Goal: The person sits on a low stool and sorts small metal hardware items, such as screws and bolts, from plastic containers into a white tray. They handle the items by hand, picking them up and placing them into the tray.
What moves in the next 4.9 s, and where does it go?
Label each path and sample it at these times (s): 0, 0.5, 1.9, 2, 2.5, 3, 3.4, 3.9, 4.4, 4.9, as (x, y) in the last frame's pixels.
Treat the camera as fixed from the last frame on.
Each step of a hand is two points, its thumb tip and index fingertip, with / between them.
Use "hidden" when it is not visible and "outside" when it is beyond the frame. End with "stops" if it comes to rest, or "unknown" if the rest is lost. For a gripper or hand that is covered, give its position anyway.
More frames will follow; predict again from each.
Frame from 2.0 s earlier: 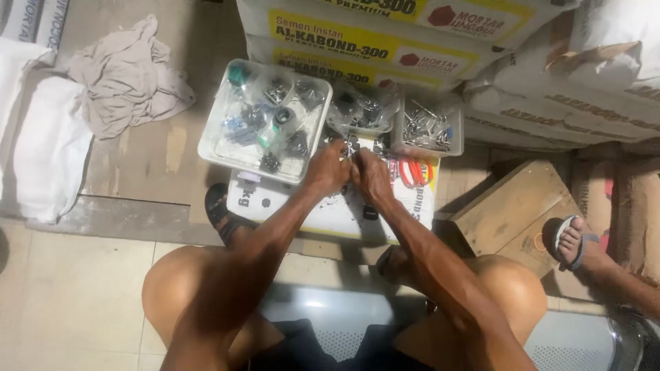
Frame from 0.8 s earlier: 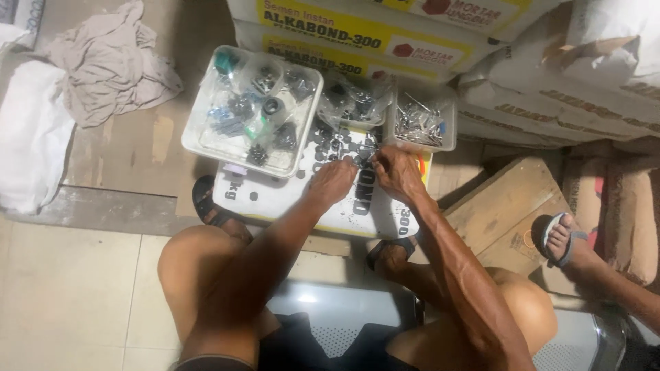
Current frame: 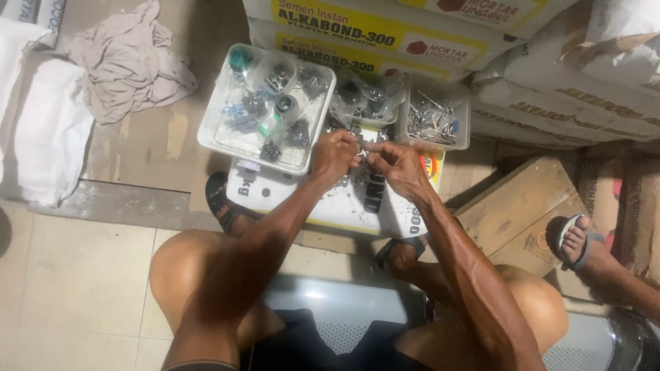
small metal screw: (362, 148) (350, 139) hidden hidden hidden hidden hidden hidden hidden hidden
small metal screw: hidden hidden hidden hidden (379, 155) (359, 149) (359, 147) (363, 146) (356, 139) hidden
left hand: (354, 147)/(356, 141) (342, 142)/(348, 139) (364, 157)/(360, 163) (365, 157)/(359, 166) (358, 154)/(361, 154) (348, 150)/(351, 142) (349, 147)/(349, 142) (353, 147)/(353, 143) (347, 142)/(358, 141) (354, 150)/(355, 152)
right hand: (372, 160)/(363, 147) (356, 155)/(354, 151) (383, 168)/(382, 165) (383, 168)/(384, 166) (385, 160)/(381, 156) (371, 157)/(362, 148) (371, 157)/(362, 148) (372, 158)/(368, 150) (360, 147)/(360, 145) (373, 167)/(375, 157)

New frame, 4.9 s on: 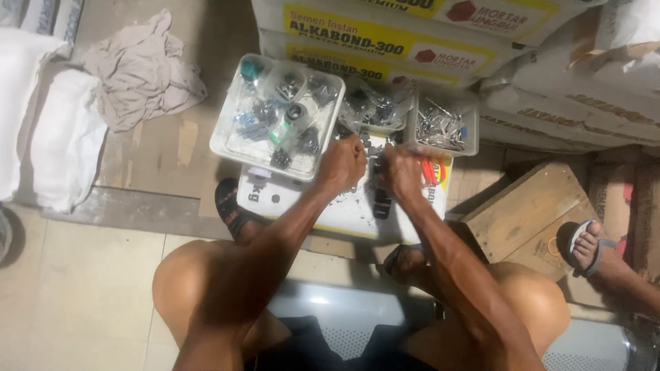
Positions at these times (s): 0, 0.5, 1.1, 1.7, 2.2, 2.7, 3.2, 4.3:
small metal screw: hidden hidden (399, 160) (373, 149) (372, 151) (376, 147) (367, 154) hidden
left hand: (364, 157)/(364, 159) (372, 177)/(374, 182) (386, 171)/(386, 175) (365, 145)/(366, 140) (364, 150)/(368, 148) (371, 152)/(378, 150) (364, 162)/(365, 164) (378, 174)/(378, 176)
right hand: (381, 173)/(383, 164) (401, 176)/(398, 176) (399, 172)/(401, 169) (382, 166)/(375, 150) (385, 162)/(376, 150) (376, 155)/(379, 142) (369, 163)/(374, 160) (402, 179)/(404, 174)

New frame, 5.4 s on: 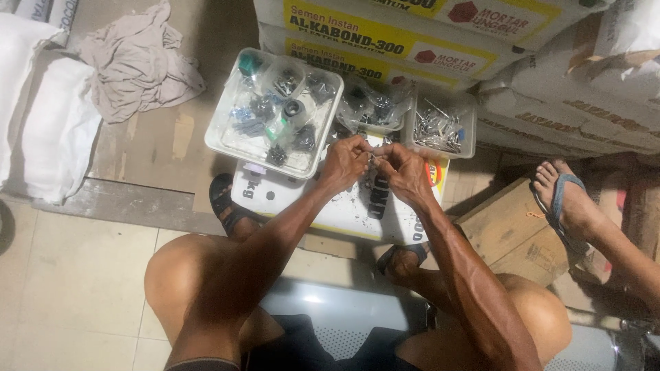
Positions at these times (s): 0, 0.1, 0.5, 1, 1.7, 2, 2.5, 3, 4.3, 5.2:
small metal screw: hidden hidden hidden hidden hidden (403, 161) (402, 157) (380, 154) (368, 151) hidden
left hand: (367, 156)/(372, 152) (370, 154)/(375, 150) (361, 153)/(366, 149) (363, 159)/(364, 160) (366, 168)/(367, 170) (375, 171)/(375, 176) (380, 161)/(381, 164) (372, 154)/(377, 152) (363, 152)/(368, 149) (354, 160)/(358, 159)
right hand: (379, 163)/(375, 152) (378, 162)/(379, 147) (373, 169)/(376, 165) (380, 167)/(381, 160) (388, 167)/(390, 167) (400, 165)/(399, 162) (404, 161)/(398, 155) (385, 163)/(379, 159) (374, 159)/(370, 144) (383, 178)/(383, 171)

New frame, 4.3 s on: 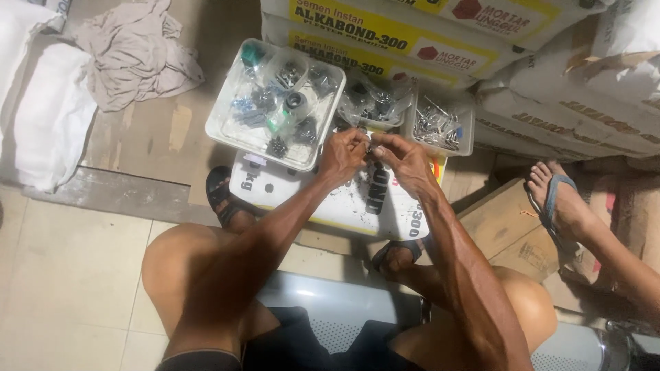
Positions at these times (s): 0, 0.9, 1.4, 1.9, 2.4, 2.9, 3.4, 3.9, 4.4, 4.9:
small metal screw: hidden hidden hidden hidden hidden hidden (390, 153) (371, 150) (374, 146) hidden
left hand: (364, 144)/(369, 140) (355, 152)/(359, 151) (366, 162)/(370, 161) (367, 152)/(369, 149) (365, 154)/(367, 152) (362, 154)/(364, 151) (362, 150)/(363, 147) (362, 151)/(365, 147) (367, 153)/(374, 149) (364, 155)/(366, 154)
right hand: (376, 150)/(372, 136) (382, 173)/(383, 166) (386, 167)/(384, 162) (386, 154)/(386, 155) (383, 164)/(387, 162) (383, 157)/(389, 156) (379, 155)/(379, 153) (374, 157)/(374, 138) (376, 153)/(377, 152) (377, 170)/(381, 166)

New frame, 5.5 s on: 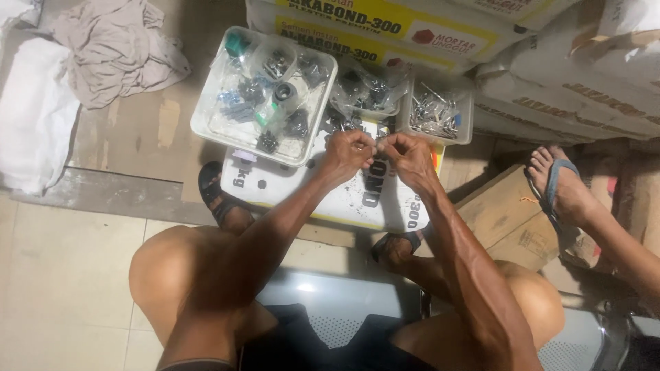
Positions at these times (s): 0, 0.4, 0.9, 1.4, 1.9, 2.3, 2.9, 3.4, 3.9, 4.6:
left hand: (369, 149)/(375, 144) (362, 145)/(363, 143) (364, 148)/(367, 147) (357, 141)/(359, 140) (363, 149)/(368, 148) (359, 138)/(363, 136) (359, 141)/(362, 140) (354, 145)/(358, 146) (360, 151)/(360, 154) (365, 156)/(365, 160)
right hand: (377, 149)/(376, 148) (399, 161)/(399, 160) (397, 160)/(396, 157) (380, 157)/(380, 159) (374, 162)/(373, 166) (368, 150)/(369, 148) (377, 142)/(376, 131) (387, 162)/(384, 154) (374, 154)/(375, 154) (390, 153)/(388, 143)

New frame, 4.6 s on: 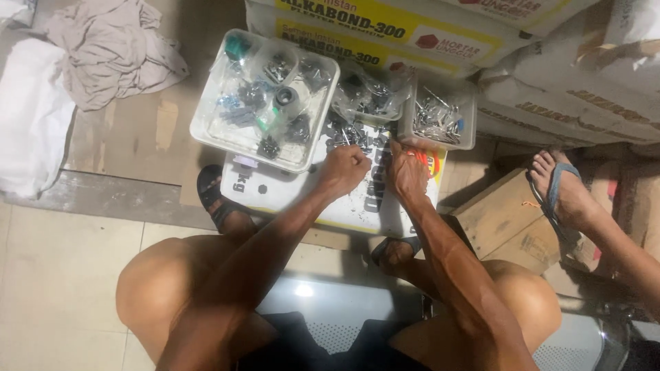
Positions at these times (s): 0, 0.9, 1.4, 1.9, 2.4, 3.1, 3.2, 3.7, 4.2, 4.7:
small metal screw: hidden hidden (370, 162) (371, 154) (369, 145) hidden hidden hidden hidden hidden
left hand: (367, 161)/(367, 164) (362, 154)/(368, 156) (366, 152)/(368, 152) (362, 163)/(367, 167) (359, 147)/(365, 147) (358, 153)/(362, 156) (350, 157)/(351, 161) (331, 179)/(330, 180) (335, 165)/(335, 159) (336, 166)/(338, 163)
right hand: (393, 158)/(390, 147) (384, 158)/(387, 158) (374, 167)/(371, 171) (377, 162)/(372, 162) (367, 159)/(368, 142) (385, 154)/(385, 153) (386, 162)/(387, 162) (389, 166)/(389, 167) (415, 170)/(411, 167) (406, 173)/(405, 175)

